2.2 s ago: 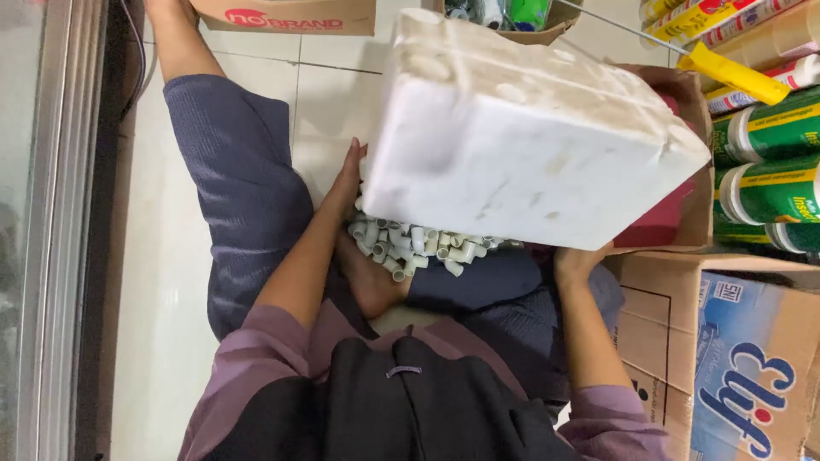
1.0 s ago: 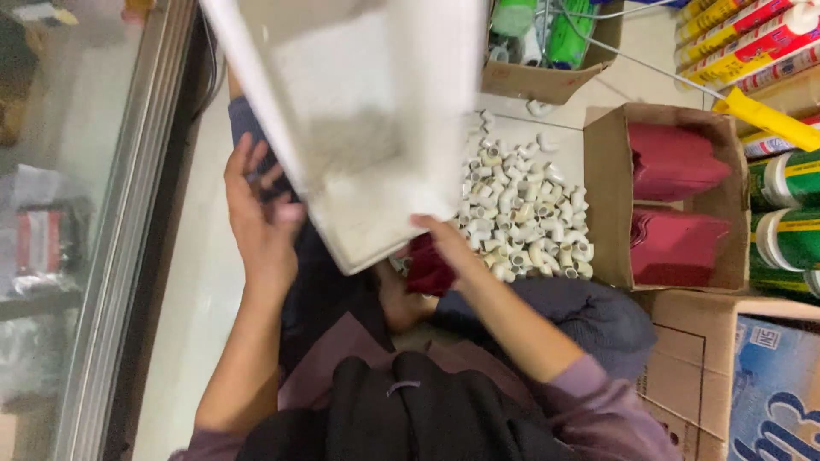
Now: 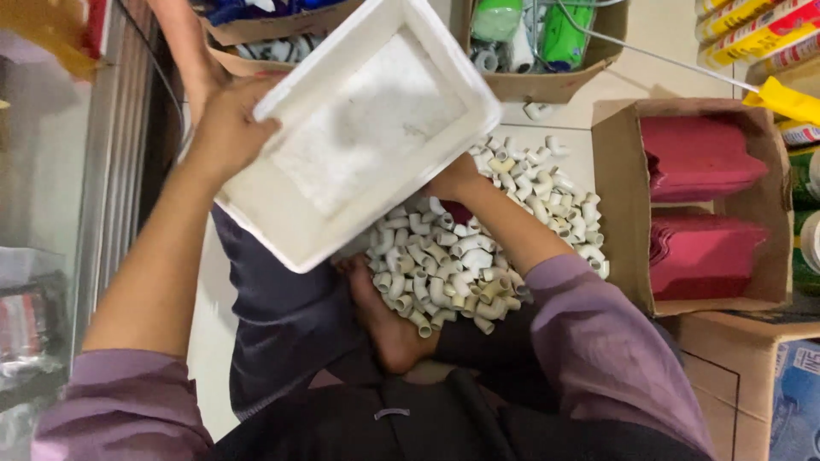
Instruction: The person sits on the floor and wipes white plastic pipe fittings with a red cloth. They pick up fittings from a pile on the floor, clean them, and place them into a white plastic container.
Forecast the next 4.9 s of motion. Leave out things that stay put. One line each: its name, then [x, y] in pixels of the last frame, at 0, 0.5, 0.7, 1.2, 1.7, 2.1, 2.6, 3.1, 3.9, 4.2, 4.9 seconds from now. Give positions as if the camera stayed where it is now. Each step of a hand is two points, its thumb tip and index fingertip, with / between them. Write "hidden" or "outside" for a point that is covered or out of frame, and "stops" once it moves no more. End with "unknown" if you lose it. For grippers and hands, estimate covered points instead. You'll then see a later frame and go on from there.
white foam container: [356, 128] [342, 139] [340, 132] [332, 134] [332, 125] [332, 133] [342, 135] [368, 157] stops
dark red cloth: [455, 209] [467, 199] [484, 219] [440, 203] [443, 185] [451, 207] [475, 242] [509, 268] [499, 274] [490, 276] [596, 233]
left hand: [272, 123]/[294, 82] [261, 125]/[276, 85] [258, 114]/[271, 84] [247, 112]/[252, 92] [242, 108]/[224, 61] [360, 199]/[375, 161] [378, 198]/[393, 155] [491, 292]/[476, 258] [501, 282]/[485, 261] [480, 282]/[467, 252] [481, 291]/[484, 279]
right hand: [441, 179]/[438, 155] [442, 187]/[429, 154] [446, 204]/[450, 184] [374, 221]/[358, 205] [442, 139]/[446, 105] [430, 177]/[435, 168] [450, 218]/[450, 209] [522, 272]/[524, 237] [504, 271]/[499, 244] [525, 265]/[530, 250] [577, 245]/[591, 235]

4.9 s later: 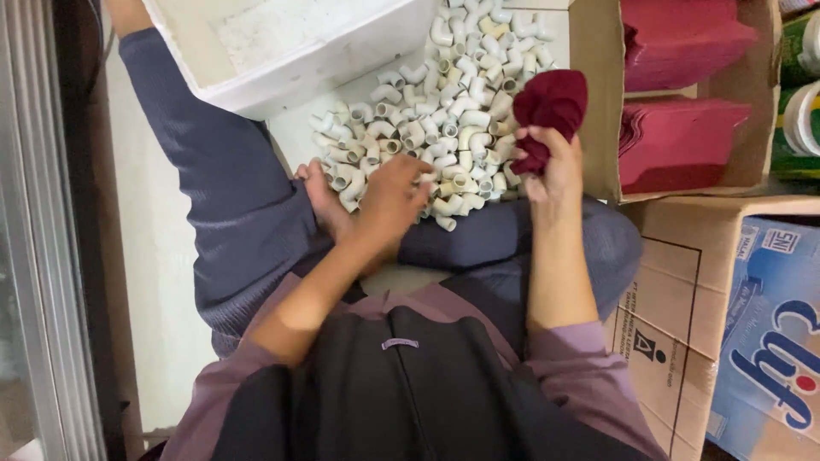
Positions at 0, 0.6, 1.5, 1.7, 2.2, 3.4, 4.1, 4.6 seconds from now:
dark red cloth: [548, 113] [501, 132] [447, 174] [439, 188] [428, 181] [401, 188] [406, 179] [440, 186]
cream pipe elbow: hidden hidden [440, 165] [440, 173] [432, 169] [426, 156] [440, 179] outside
left hand: [428, 183]/[431, 172] [445, 181]/[447, 177] [424, 158]/[424, 156] [411, 162]/[414, 161] [394, 167]/[402, 160] [370, 161]/[384, 143] [412, 192]/[400, 174] [289, 13]/outside
right hand: [528, 128]/[545, 117] [525, 109]/[496, 114] [448, 155]/[439, 153] [440, 174]/[429, 169] [419, 169]/[424, 164] [387, 179]/[393, 161] [403, 160]/[403, 165] [446, 155]/[443, 155]

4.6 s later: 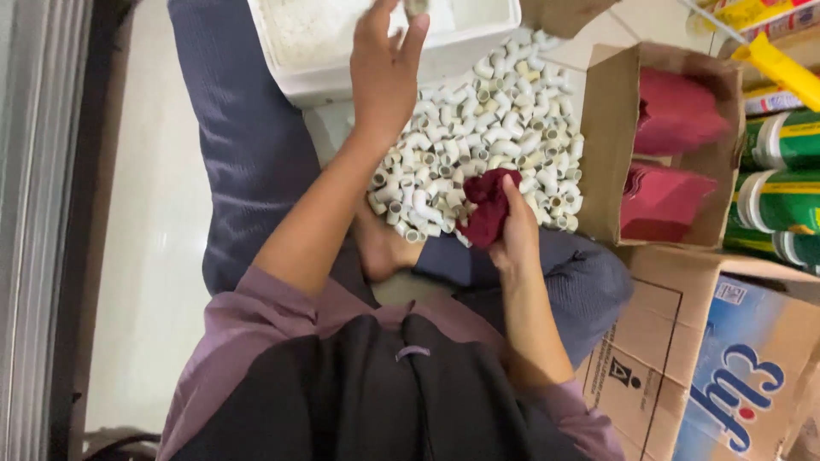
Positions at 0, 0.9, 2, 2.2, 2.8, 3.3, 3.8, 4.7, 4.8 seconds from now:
dark red cloth: [488, 205] [473, 197] [477, 210] [466, 209] [459, 195] [477, 221] [522, 188] [478, 180] [473, 184]
cream pipe elbow: [415, 6] [442, 11] stops
white pipe elbow: hidden [448, 182] [454, 184] [449, 182] [437, 192] [461, 188] [435, 135] [384, 28] [384, 28]
white pipe elbow: hidden hidden hidden hidden hidden hidden [460, 151] [440, 183] [437, 187]
left hand: [418, 25]/outside [443, 189]/[445, 185] [447, 194]/[442, 168] [444, 190]/[444, 180] [447, 197]/[439, 171] [470, 202]/[462, 179] [475, 151]/[466, 146] [468, 192]/[453, 175] [471, 196]/[461, 181]
right hand: [505, 178]/[492, 178] [448, 192]/[467, 170] [462, 193]/[467, 188] [451, 200]/[466, 193] [470, 189]/[457, 173] [472, 177]/[463, 194] [520, 182]/[524, 173] [479, 192]/[483, 172] [472, 194]/[471, 173]

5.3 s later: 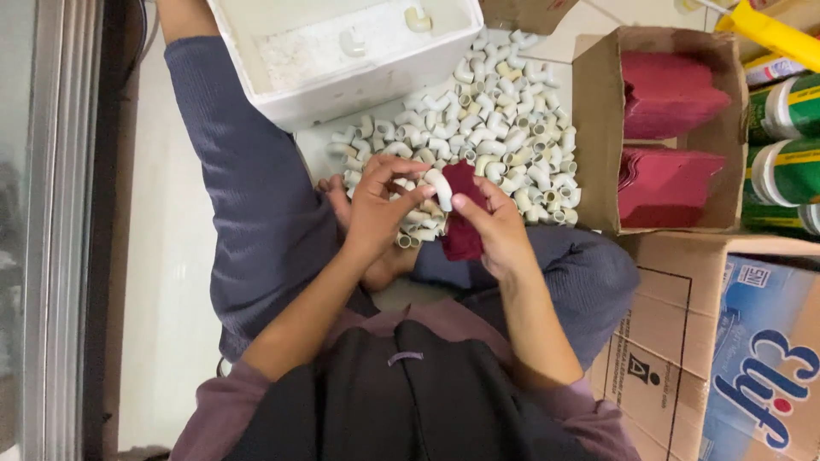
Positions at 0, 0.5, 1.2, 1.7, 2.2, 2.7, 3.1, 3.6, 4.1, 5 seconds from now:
dark red cloth: [464, 209] [444, 202] [455, 214] [480, 200] [477, 201] [464, 187] [476, 216] [469, 213] [473, 218] [484, 212]
white pipe elbow: [439, 187] [432, 176] [437, 208] [423, 122] [410, 39] stops
cream pipe elbow: hidden hidden hidden hidden hidden [440, 194] [459, 196] [449, 187] [446, 186] [349, 38]
left hand: [435, 188]/[423, 163] [421, 192]/[425, 181] [448, 219]/[439, 196] [364, 57]/[344, 22] [411, 172]/[410, 166] [455, 198]/[450, 180] [453, 202]/[454, 180] [456, 197]/[448, 184] [438, 182]/[453, 175] [350, 54]/[336, 36]
right hand: [453, 199]/[456, 179] [437, 205]/[438, 198] [455, 190]/[439, 183] [495, 187]/[478, 171] [477, 203]/[473, 184] [469, 190]/[476, 172] [490, 185]/[460, 186] [462, 194]/[470, 186] [465, 199]/[463, 188] [496, 184]/[486, 194]

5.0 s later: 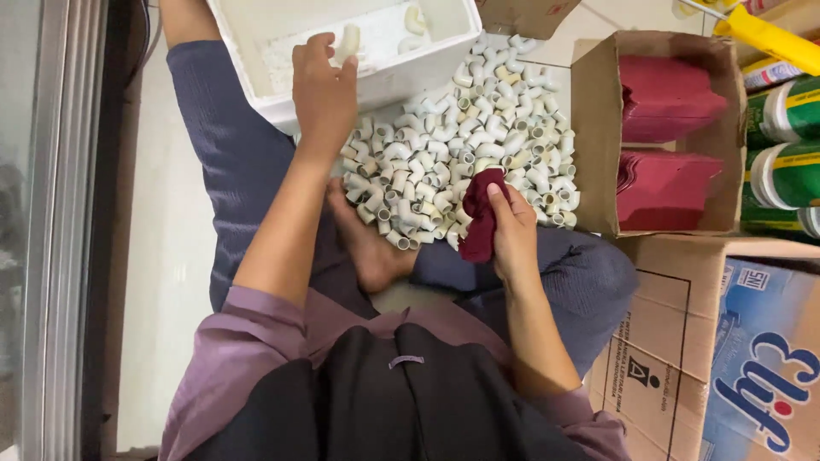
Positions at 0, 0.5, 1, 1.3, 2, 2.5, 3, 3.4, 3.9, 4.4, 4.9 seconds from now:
dark red cloth: [482, 214] [475, 213] [475, 210] [466, 200] [466, 199] [478, 194] [455, 209] [465, 220] [476, 211] [448, 220] [451, 226]
cream pipe elbow: [347, 42] [422, 35] stops
white pipe elbow: hidden hidden [428, 182] [457, 189] [438, 189] [433, 180] [443, 204] hidden hidden hidden hidden
left hand: [349, 58]/[335, 40] [388, 176]/[380, 156] [430, 171]/[426, 170] [463, 191]/[461, 191] [443, 182]/[451, 186] [421, 168]/[436, 168] [439, 199]/[429, 183] [390, 103]/[376, 90] [350, 183]/[352, 187] [452, 212]/[450, 196] [439, 198]/[435, 180]
right hand: [494, 187]/[484, 196] [482, 190]/[473, 196] [497, 181]/[480, 185] [480, 183]/[467, 174] [450, 206]/[466, 177] [468, 192]/[481, 175] [465, 185]/[456, 185] [474, 185]/[454, 191] [483, 192]/[465, 192] [460, 206]/[444, 195] [456, 207]/[447, 197]

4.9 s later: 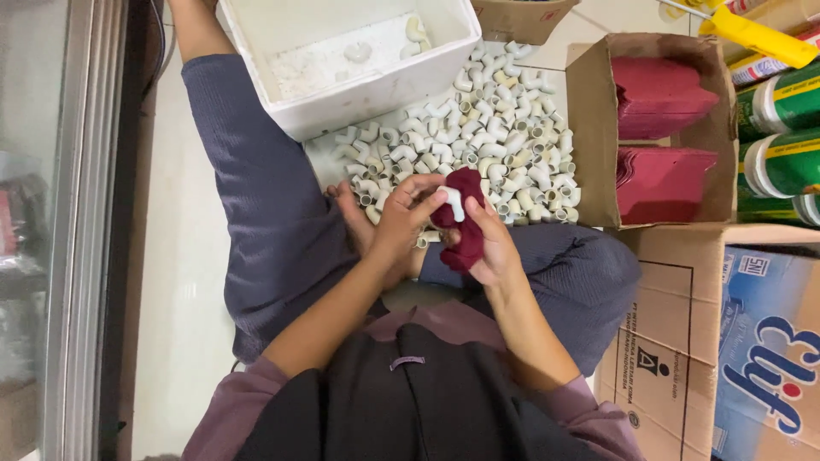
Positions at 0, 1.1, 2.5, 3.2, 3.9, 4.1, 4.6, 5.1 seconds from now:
dark red cloth: [461, 220] [475, 213] [509, 223] [531, 211] [507, 206] [494, 205] [454, 186] [467, 209]
white pipe elbow: [452, 201] [438, 192] [478, 190] [386, 124] [308, 68] stops
left hand: [450, 192]/[445, 176] [451, 194]/[444, 182] [511, 226]/[512, 195] [350, 61]/[322, 46] [446, 204]/[449, 200] [451, 194]/[448, 188] [449, 181]/[451, 177] [467, 204]/[459, 184]
right hand: [466, 201]/[456, 192] [454, 221]/[467, 178] [503, 223]/[497, 198] [534, 213]/[525, 196] [516, 199]/[508, 193] [500, 193]/[500, 186] [468, 164]/[451, 165] [471, 178]/[467, 184]

